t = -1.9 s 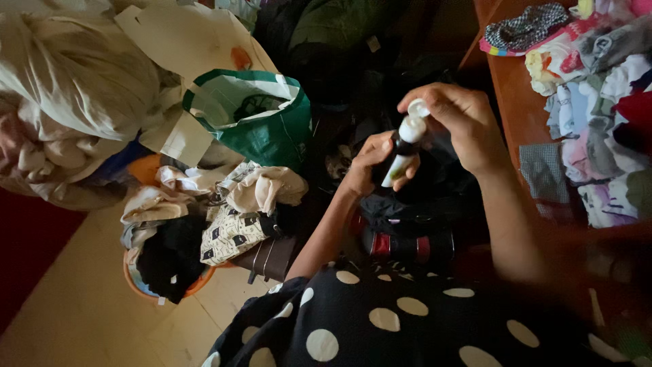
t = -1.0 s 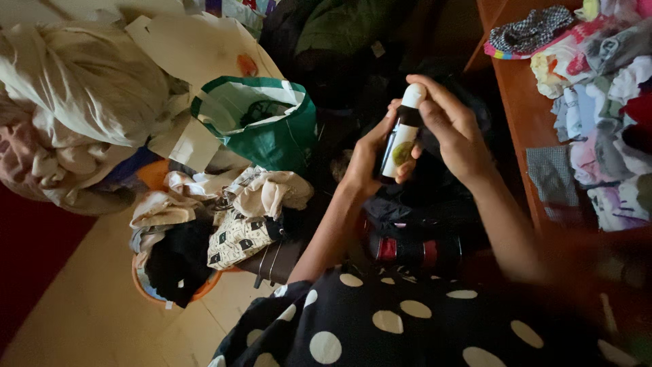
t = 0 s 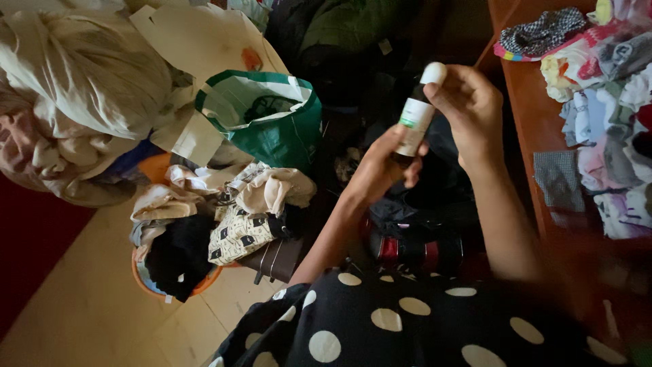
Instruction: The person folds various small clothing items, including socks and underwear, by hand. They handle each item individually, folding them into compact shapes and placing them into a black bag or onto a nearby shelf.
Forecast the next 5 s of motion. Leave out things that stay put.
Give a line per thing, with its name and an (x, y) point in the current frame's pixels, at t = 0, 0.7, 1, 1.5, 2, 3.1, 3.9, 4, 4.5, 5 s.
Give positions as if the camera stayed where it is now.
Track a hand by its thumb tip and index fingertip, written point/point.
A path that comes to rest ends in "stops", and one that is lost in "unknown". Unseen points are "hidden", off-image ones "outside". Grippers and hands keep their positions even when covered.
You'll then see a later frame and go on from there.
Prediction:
small dark bottle with white cap: (417, 116) (408, 114) (419, 130) (441, 141) (449, 154) (591, 293) outside outside outside hidden
left hand: (395, 126)/(420, 127) (380, 121)/(411, 133) (383, 122)/(419, 131) (424, 154)/(428, 143) (438, 174)/(437, 148) (531, 267)/(549, 250) (625, 334)/(636, 337) (621, 332)/(630, 333) (599, 322)/(601, 321) (556, 286)/(559, 283)
right hand: (430, 87)/(436, 70) (418, 111)/(411, 85) (426, 106)/(418, 105) (486, 103)/(479, 103) (471, 143)/(477, 123) (601, 288)/(628, 286) outside outside outside outside

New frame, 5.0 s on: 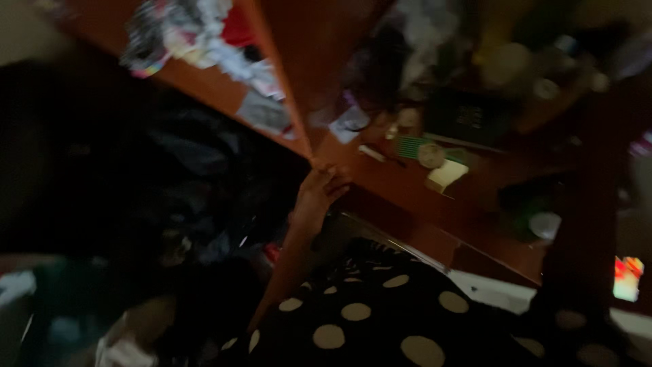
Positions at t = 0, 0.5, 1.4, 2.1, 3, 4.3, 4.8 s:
pair of cream baby socks: hidden hidden (60, 299) (60, 299) (60, 299) (127, 280) (118, 284)
left hand: (330, 170)/(335, 163) (229, 227)/(238, 217) (173, 306)/(176, 299) (176, 304)/(178, 299) (188, 291)/(178, 293) (177, 288)/(174, 290) (196, 291)/(190, 297)
right hand: (615, 89)/(615, 93) (278, 196)/(277, 191) (192, 269)/(176, 249) (202, 219)/(202, 215) (215, 252)/(212, 245) (214, 234)/(208, 232) (199, 252)/(186, 247)

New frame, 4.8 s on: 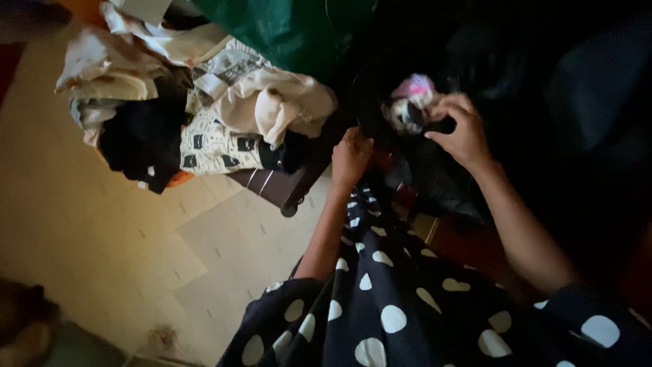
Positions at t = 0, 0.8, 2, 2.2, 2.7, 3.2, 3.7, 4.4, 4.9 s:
pair of cream baby socks: (398, 86) (410, 103) hidden hidden outside outside outside outside outside
left hand: (371, 140)/(359, 129) (361, 161)/(357, 148) (378, 111)/(381, 102) (404, 123)/(406, 92) (421, 152)/(409, 105) (419, 176)/(396, 116) (422, 171)/(397, 152) (413, 171)/(415, 167) (459, 191)/(456, 176)
right hand: (428, 132)/(435, 115) (422, 129)/(419, 122) (430, 111)/(431, 99) (422, 151)/(427, 133) (501, 145)/(504, 133) (453, 186)/(459, 164) (417, 191)/(423, 188) (438, 182)/(451, 180) (475, 169)/(470, 168)

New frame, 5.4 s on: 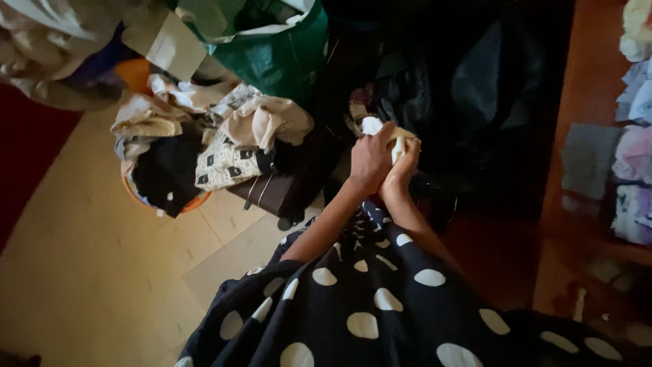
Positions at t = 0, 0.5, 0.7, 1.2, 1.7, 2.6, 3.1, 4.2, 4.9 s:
pair of cream baby socks: (389, 135) (387, 150) (370, 152) (368, 141) (375, 139) (322, 127) (368, 133) (550, 53) outside
left hand: (395, 138)/(393, 128) (389, 154)/(383, 141) (375, 156)/(368, 150) (371, 158)/(371, 147) (382, 161)/(378, 155) (322, 117)/(323, 113) (378, 145)/(359, 105) (417, 91)/(415, 65) (420, 102)/(416, 91)
right hand: (410, 138)/(399, 132) (369, 159)/(375, 153) (370, 166)/(369, 153) (373, 159)/(372, 152) (383, 147)/(381, 142) (365, 139)/(359, 130) (364, 115)/(366, 119) (582, 25)/(572, 26) outside

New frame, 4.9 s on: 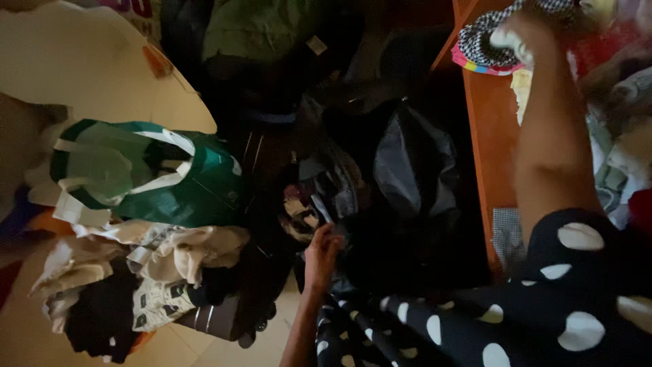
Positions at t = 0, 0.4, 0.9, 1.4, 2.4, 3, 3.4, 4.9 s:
pair of cream baby socks: (511, 43) (509, 31) (524, 23) hidden hidden hidden hidden hidden
pair of white and dark striped baby socks: hidden hidden hidden hidden (319, 224) (294, 239) (318, 251) (295, 268)
left hand: (336, 240)/(332, 225) (342, 241)/(336, 223) (332, 248)/(327, 234) (290, 260)/(285, 250) (266, 278)/(268, 266) (266, 263)/(273, 251) (276, 255)/(274, 254) (289, 259)/(298, 255)
right hand: (518, 15)/(522, 18) (521, 18)/(542, 7) (519, 22)/outside (307, 222)/(304, 220) (320, 226)/(322, 217) (295, 235)/(293, 237) (311, 246)/(319, 219) (288, 289)/(294, 280)

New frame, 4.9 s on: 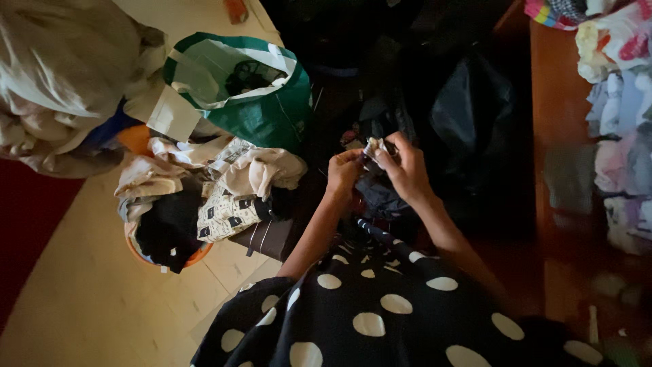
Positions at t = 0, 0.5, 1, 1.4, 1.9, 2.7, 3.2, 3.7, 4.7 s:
pair of white and dark striped baby socks: (375, 151) (375, 152) (367, 150) (376, 124) (395, 123) (366, 127) (395, 122) (511, 74) hidden
left hand: (364, 155)/(371, 153) (358, 149)/(369, 152) (368, 141)/(358, 132) (385, 143)/(385, 131) (386, 157)/(387, 138) (364, 138)/(374, 139) (392, 145)/(387, 133) (386, 151)/(386, 140) (346, 184)/(344, 176)
right hand: (379, 150)/(381, 148) (378, 158)/(381, 146) (379, 165)/(376, 160) (377, 156)/(381, 151) (394, 149)/(389, 149) (377, 160)/(374, 145) (395, 136)/(411, 116) (517, 74)/(518, 75) (443, 97)/(438, 94)

